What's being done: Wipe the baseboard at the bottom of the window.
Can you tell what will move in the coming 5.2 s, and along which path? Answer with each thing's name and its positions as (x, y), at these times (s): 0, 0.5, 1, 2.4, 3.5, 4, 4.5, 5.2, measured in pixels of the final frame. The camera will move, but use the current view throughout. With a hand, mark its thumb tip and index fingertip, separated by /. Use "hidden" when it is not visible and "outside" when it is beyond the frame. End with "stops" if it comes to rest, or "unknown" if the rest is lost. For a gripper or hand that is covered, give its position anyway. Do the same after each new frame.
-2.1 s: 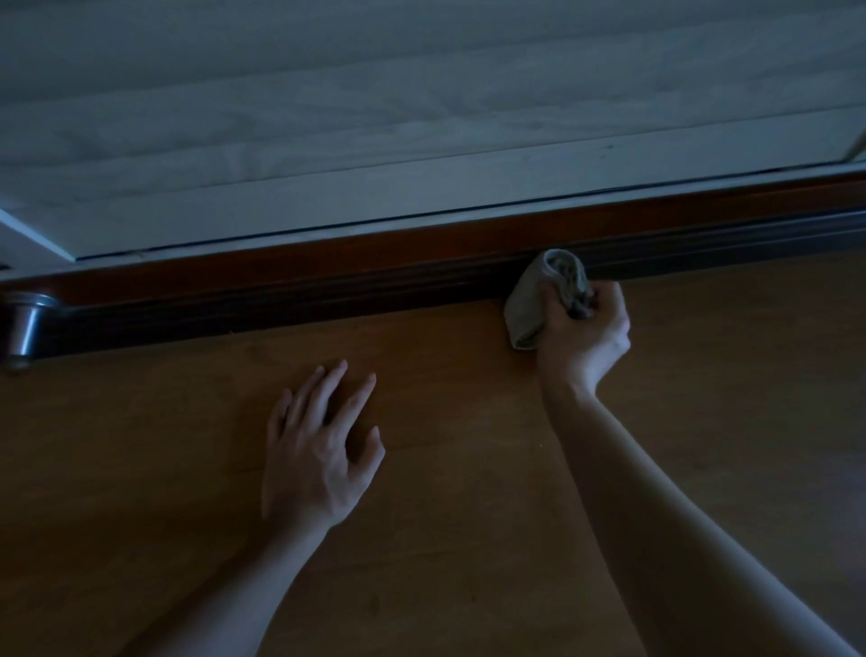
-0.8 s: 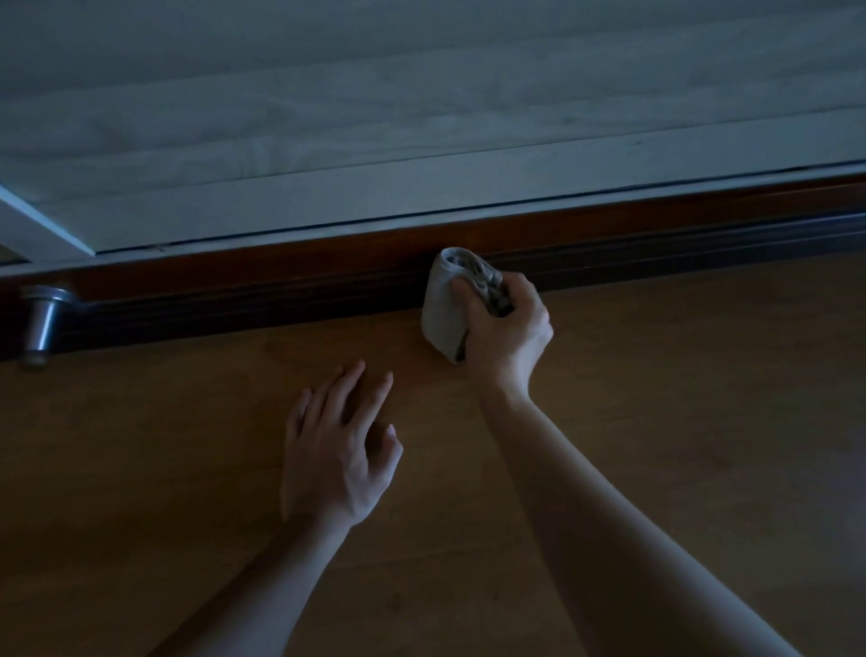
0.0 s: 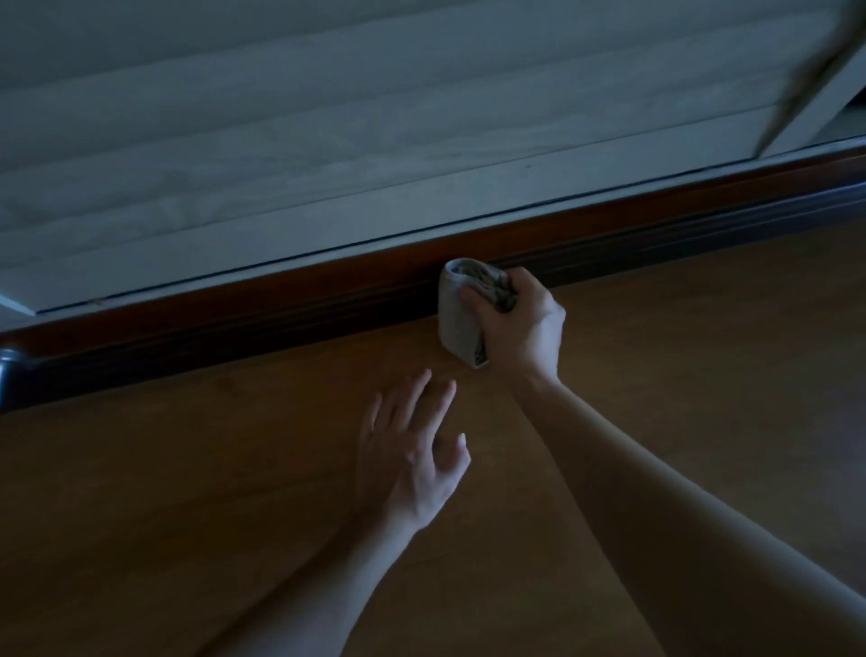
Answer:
folded gray cloth: (471, 306) (537, 288) (515, 292) (655, 264) (591, 285) (535, 297) (548, 291) (616, 269)
left hand: (460, 436)/(447, 387) (464, 430)/(441, 383) (460, 434)/(442, 384) (460, 430)/(444, 385) (457, 429)/(445, 384) (456, 432)/(444, 385) (469, 423)/(444, 380) (593, 390)/(565, 345)
right hand: (469, 287)/(490, 294) (535, 275)/(553, 281) (515, 281)/(532, 288) (663, 247)/(682, 257) (591, 282)/(605, 285) (535, 296)/(552, 306) (545, 286)/(560, 286) (620, 261)/(631, 252)

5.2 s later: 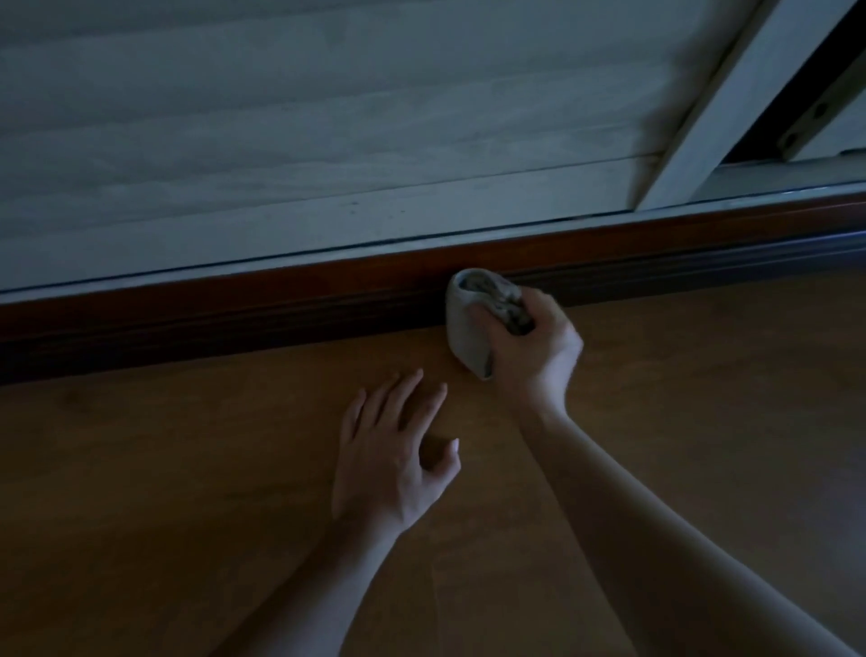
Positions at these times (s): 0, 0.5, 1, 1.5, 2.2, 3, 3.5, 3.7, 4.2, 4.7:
folded gray cloth: (482, 317) (481, 318) (587, 302) (643, 301) (560, 314) (498, 326) (588, 296) (651, 288) (646, 292) (607, 302)
left hand: (452, 444)/(437, 390) (450, 441)/(434, 389) (450, 439)/(435, 389) (450, 440)/(436, 389) (451, 439)/(437, 392) (451, 444)/(438, 394) (549, 440)/(527, 388) (550, 440)/(525, 388) (541, 443)/(521, 387) (542, 443)/(523, 387)
right hand: (484, 309)/(501, 299) (483, 308)/(498, 301) (589, 290)/(605, 288) (649, 286)/(667, 284) (563, 305)/(576, 326) (502, 323)/(516, 306) (593, 286)/(607, 283) (657, 278)/(672, 280) (645, 284)/(665, 288) (609, 293)/(626, 296)

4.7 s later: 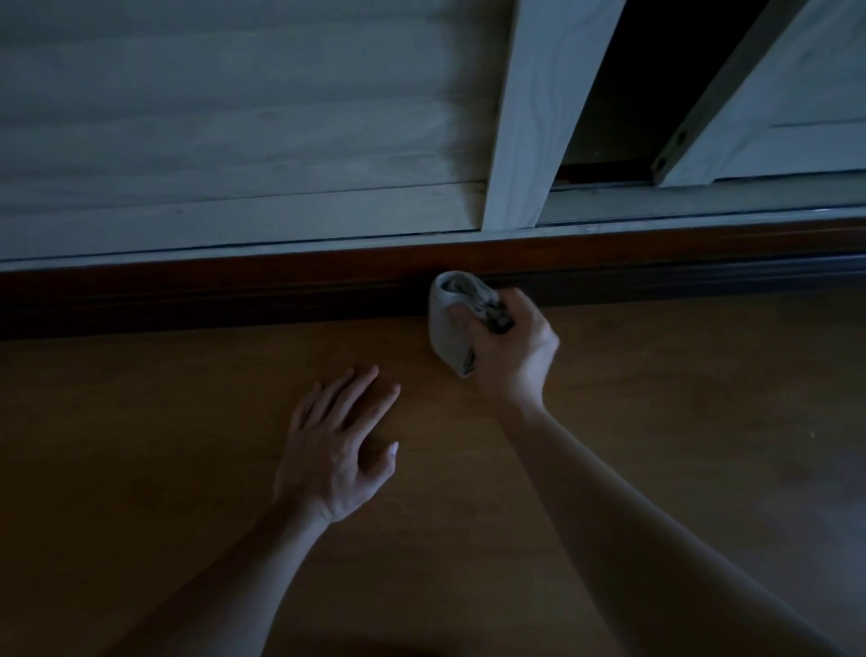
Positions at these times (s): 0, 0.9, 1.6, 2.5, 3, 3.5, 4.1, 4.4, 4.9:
folded gray cloth: (463, 317) (581, 308) (634, 313) (554, 319) (482, 322) (521, 319) (604, 303) (658, 302) (709, 300)
left hand: (393, 444)/(391, 388) (440, 440)/(429, 391) (439, 440)/(430, 390) (441, 441)/(430, 389) (440, 443)/(430, 391) (470, 431)/(453, 379) (542, 417)/(528, 367) stops
right hand: (465, 308)/(482, 312) (591, 293)/(610, 311) (652, 299)/(665, 325) (555, 313)/(568, 320) (482, 313)/(493, 326) (520, 314)/(535, 311) (608, 293)/(622, 294) (666, 289)/(677, 290) (715, 287)/(730, 285)

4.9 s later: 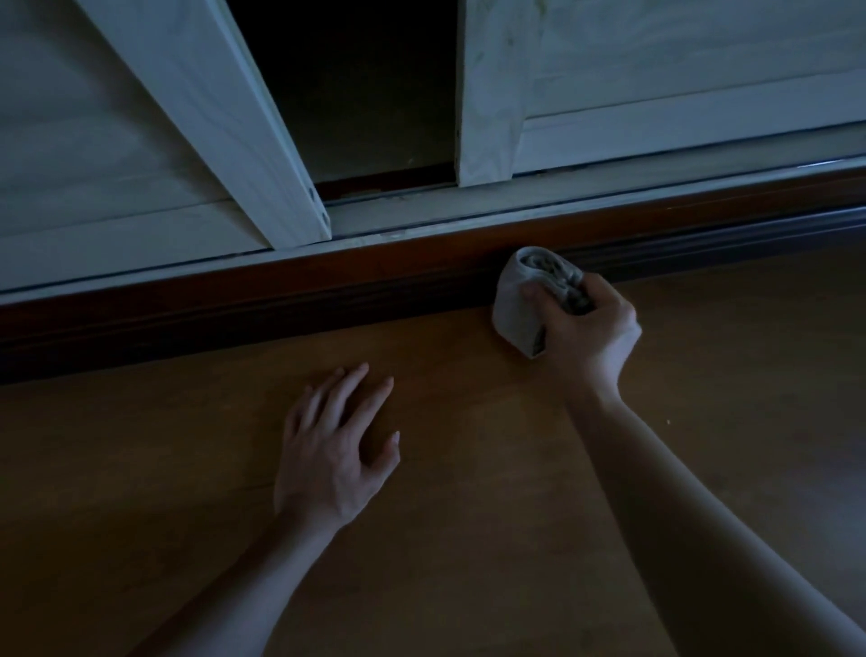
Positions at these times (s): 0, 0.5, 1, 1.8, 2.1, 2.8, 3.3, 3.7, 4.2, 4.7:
folded gray cloth: (533, 297) (500, 300) (555, 294) (570, 300) (507, 310) (444, 322) (594, 289) (629, 280) (637, 277) (666, 272)
left hand: (394, 435)/(383, 382) (393, 434)/(382, 382) (394, 435)/(384, 384) (401, 437)/(391, 386) (399, 436)/(387, 387) (400, 438)/(389, 390) (542, 418)/(522, 364) (541, 419)/(520, 368) stops
right hand: (533, 283)/(551, 279) (504, 288)/(520, 293) (555, 278)/(574, 281) (577, 290)/(584, 296) (511, 301)/(516, 310) (452, 314)/(456, 321) (597, 273)/(610, 276) (627, 267)/(648, 278) (635, 262)/(657, 277) (666, 262)/(690, 275)

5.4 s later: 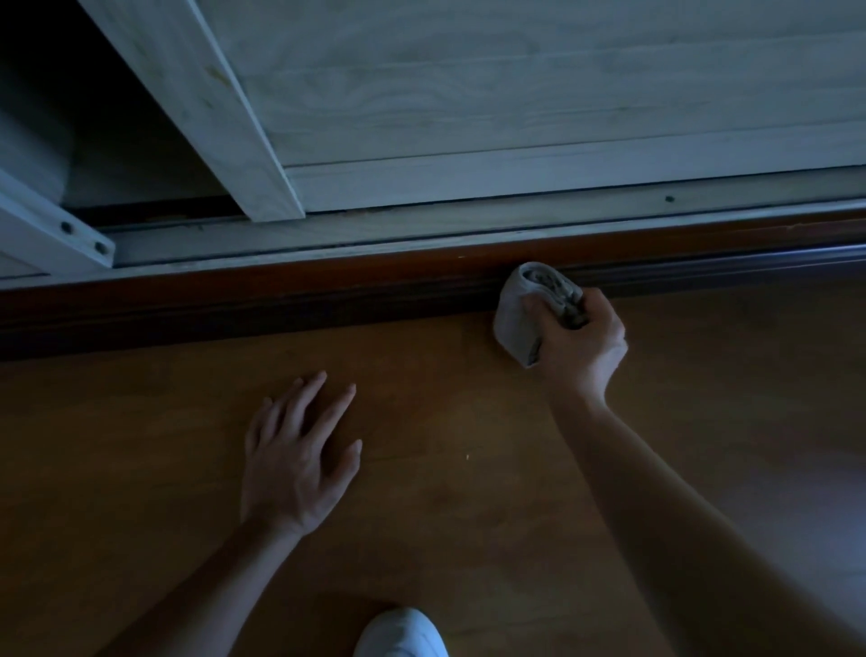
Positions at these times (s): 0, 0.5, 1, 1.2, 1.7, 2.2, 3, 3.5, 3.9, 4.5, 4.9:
folded gray cloth: (533, 309) (471, 314) (556, 306) (592, 305) (614, 309) (573, 315) (509, 318) (453, 329) (499, 322) (606, 304) (595, 306)
left hand: (356, 440)/(348, 393) (358, 442)/(349, 391) (357, 440)/(349, 393) (358, 439)/(350, 392) (357, 441)/(348, 394) (359, 442)/(349, 394) (359, 441)/(350, 393) (357, 442)/(349, 395) (361, 440)/(351, 394) (474, 416)/(464, 370) (473, 417)/(464, 370)
right hand: (536, 297)/(555, 306) (470, 305)/(489, 316) (561, 296)/(581, 306) (599, 293)/(616, 303) (628, 299)/(629, 313) (575, 305)/(579, 315) (512, 310)/(519, 310) (456, 319)/(461, 326) (500, 319)/(513, 316) (612, 296)/(622, 301) (597, 297)/(609, 297)

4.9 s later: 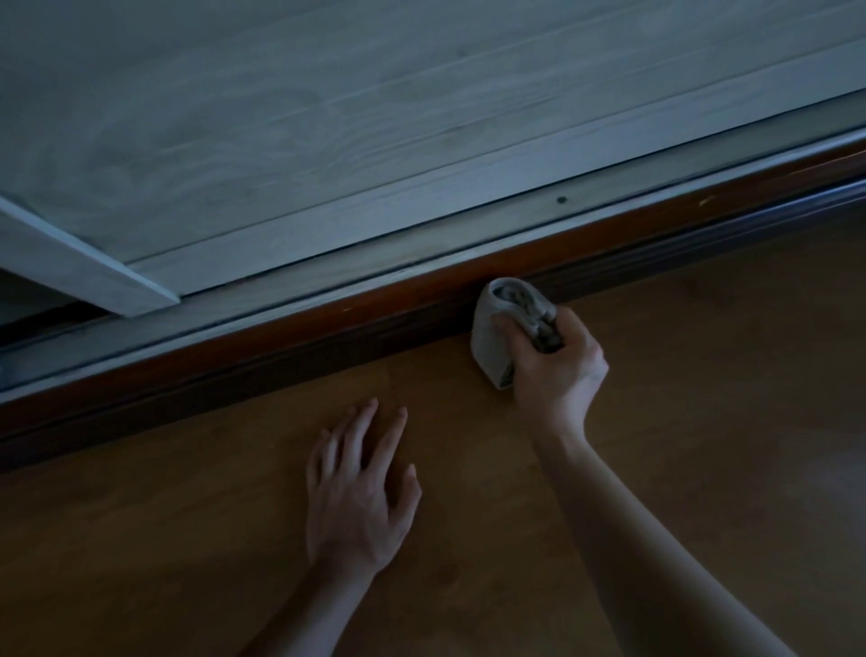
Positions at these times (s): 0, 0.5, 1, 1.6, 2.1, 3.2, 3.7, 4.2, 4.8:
folded gray cloth: (509, 328) (572, 307) (547, 313) (668, 278) (653, 289) (518, 333) (528, 327) (669, 277) (649, 283)
left hand: (408, 467)/(397, 415) (408, 467)/(396, 414) (407, 465)/(396, 414) (408, 468)/(395, 415) (407, 467)/(394, 415) (407, 470)/(397, 417) (503, 448)/(491, 401) (551, 429)/(521, 384) (550, 431)/(521, 385)
right hand: (506, 319)/(523, 314) (574, 291)/(589, 287) (547, 300)/(561, 290) (673, 262)/(692, 252) (659, 276)/(671, 279) (518, 329)/(525, 327) (528, 316)/(536, 322) (666, 264)/(680, 262) (648, 275)/(668, 280)

